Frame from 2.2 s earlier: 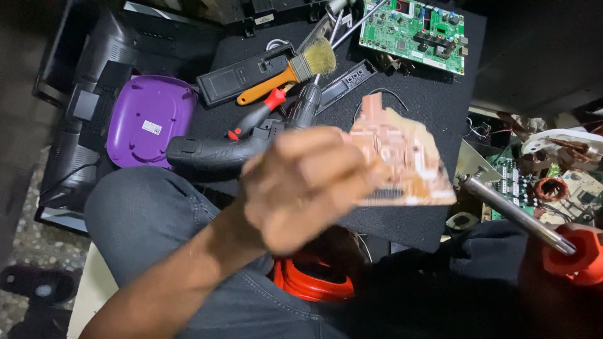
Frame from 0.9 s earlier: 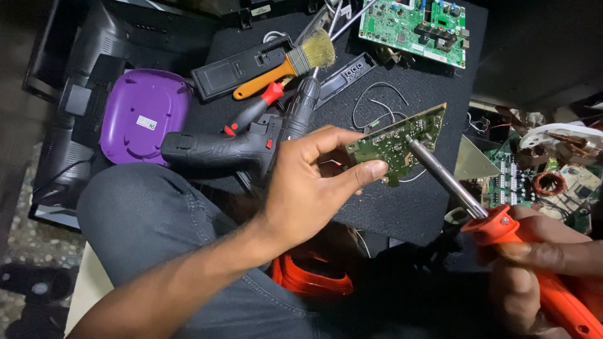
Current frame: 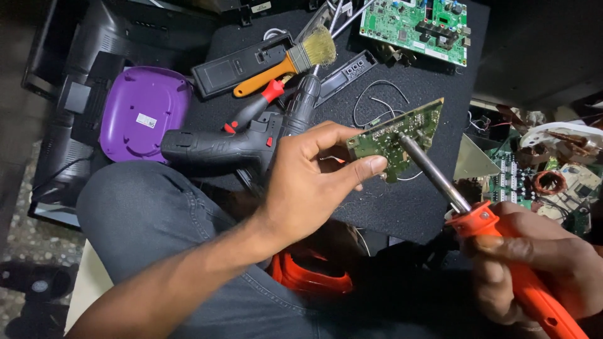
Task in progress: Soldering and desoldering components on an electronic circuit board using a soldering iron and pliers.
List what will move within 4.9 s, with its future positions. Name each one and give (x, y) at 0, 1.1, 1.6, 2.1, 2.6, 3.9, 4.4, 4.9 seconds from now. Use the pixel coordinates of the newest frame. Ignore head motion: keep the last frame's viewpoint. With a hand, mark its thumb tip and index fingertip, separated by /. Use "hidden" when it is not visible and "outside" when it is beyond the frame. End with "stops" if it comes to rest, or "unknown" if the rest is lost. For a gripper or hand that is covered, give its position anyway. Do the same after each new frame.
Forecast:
soldering iron with orange handle: (476, 222) (469, 219) (468, 218) (469, 215) (474, 221) (468, 218) (458, 218) (460, 217)
left hand: (383, 163)/(377, 148) (384, 168)/(378, 153) (384, 170)/(375, 156) (381, 168)/(375, 153) (378, 163)/(370, 155) (382, 165)/(372, 160) (382, 166)/(373, 153) (385, 171)/(375, 157)
right hand: (495, 240)/(494, 233) (492, 234)/(472, 225) (490, 237)/(483, 224) (482, 230)/(471, 217) (486, 241)/(474, 248) (484, 236)/(470, 226) (468, 232)/(476, 245) (480, 231)/(469, 224)

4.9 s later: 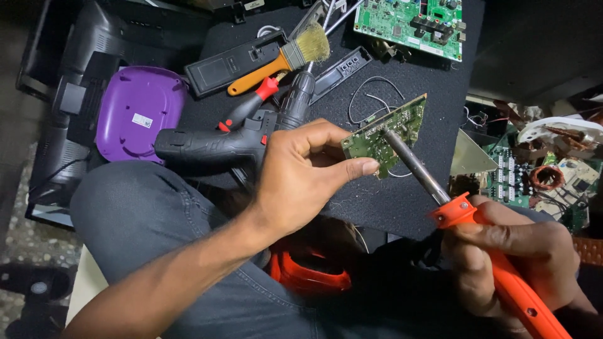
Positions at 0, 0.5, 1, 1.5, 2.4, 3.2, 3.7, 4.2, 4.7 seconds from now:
small broken green circuit board: (387, 135) (387, 135) (383, 133) (386, 135) (384, 132) (380, 126) (377, 122) stops
soldering iron with orange handle: (455, 213) (458, 210) (452, 212) (453, 214) (450, 213) (431, 207) (428, 204) stops
left hand: (377, 167)/(367, 154) (378, 168)/(368, 156) (370, 158)/(359, 159) (372, 159)/(365, 149) (374, 164)/(365, 152) (367, 155)/(347, 152) (364, 151)/(347, 141) (361, 146)/(347, 120) (357, 144)/(348, 121)
right hand: (475, 226)/(464, 219) (479, 227)/(449, 208) (470, 233)/(478, 228) (471, 234)/(458, 218) (464, 229)/(451, 231) (441, 239)/(450, 225) (439, 228)/(434, 220) (427, 235)/(424, 223) (435, 222)/(430, 219)

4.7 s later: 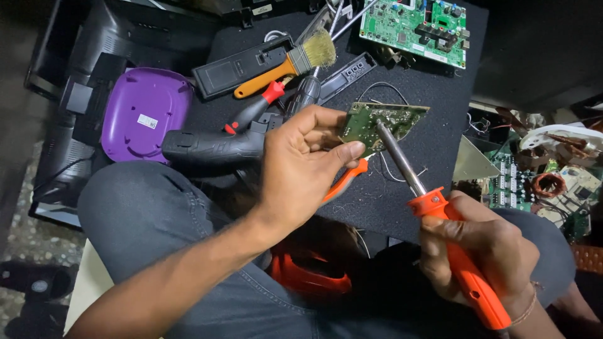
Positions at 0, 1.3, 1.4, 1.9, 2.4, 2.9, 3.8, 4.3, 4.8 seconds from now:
soldering iron with orange handle: (430, 204) (439, 206) (439, 206) (445, 205) (450, 200) (458, 196) (453, 197) (452, 196) (446, 197)
right hand: (439, 226)/(434, 222) (448, 240)/(456, 226) (448, 244)/(456, 227) (456, 227)/(446, 219) (469, 217)/(445, 208) (483, 225)/(488, 209) (471, 232)/(478, 214) (471, 222)/(482, 216) (466, 225)/(471, 215)

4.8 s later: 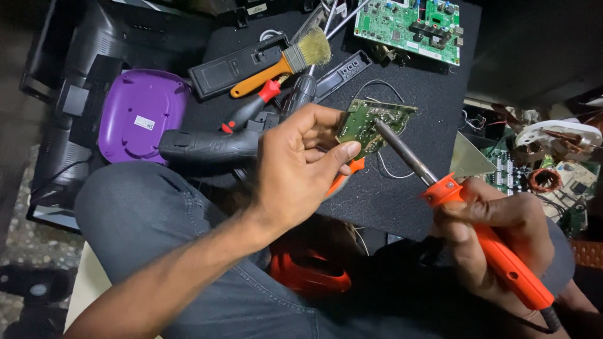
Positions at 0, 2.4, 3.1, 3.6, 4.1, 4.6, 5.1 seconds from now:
soldering iron with orange handle: (443, 192) (454, 191) (461, 191) (460, 190) (455, 188) (454, 182) (457, 189)
left hand: (359, 147)/(354, 126) (356, 141)/(347, 119) (358, 145)/(349, 123) (359, 145)/(351, 123) (358, 146)/(351, 122) (355, 141)/(347, 122) (350, 136)/(342, 116)
right hand: (463, 220)/(468, 209) (471, 222)/(483, 215) (482, 221)/(492, 207) (478, 218)/(489, 204) (464, 208)/(466, 223) (483, 213)/(507, 208) (474, 220)/(482, 205)

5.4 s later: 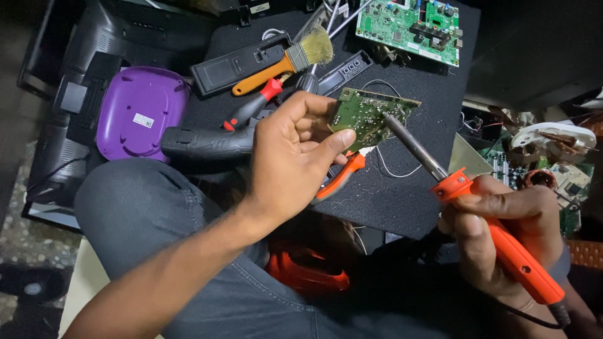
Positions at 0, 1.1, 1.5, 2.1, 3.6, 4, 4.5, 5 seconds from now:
soldering iron with orange handle: (452, 186) (448, 187) (444, 187) (439, 188) (436, 190) (435, 190) (427, 190) (432, 188)
right hand: (467, 215)/(478, 205) (467, 212)/(472, 215) (464, 212)/(459, 210) (445, 230)/(467, 223) (451, 212)/(426, 199) (446, 212)/(433, 204) (424, 214)/(434, 218) (429, 217)/(433, 217)

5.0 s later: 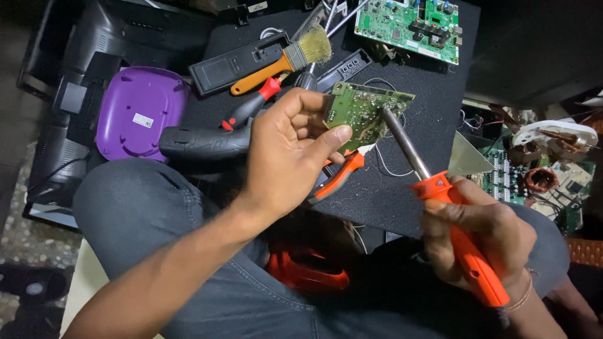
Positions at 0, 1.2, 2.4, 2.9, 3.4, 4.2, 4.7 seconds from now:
soldering iron with orange handle: (432, 188) (437, 191) (451, 191) (437, 188) (428, 185) (431, 184) (443, 183)
left hand: (350, 131)/(342, 114) (357, 141)/(349, 121) (357, 135)/(346, 118) (354, 137)/(351, 121) (358, 139)/(355, 128) (355, 135)/(347, 120) (360, 138)/(348, 127)
right hand: (430, 218)/(434, 217) (443, 228)/(446, 210) (467, 223)/(461, 211) (444, 226)/(464, 218) (435, 215)/(456, 221) (441, 225)/(453, 212) (455, 207)/(454, 203)

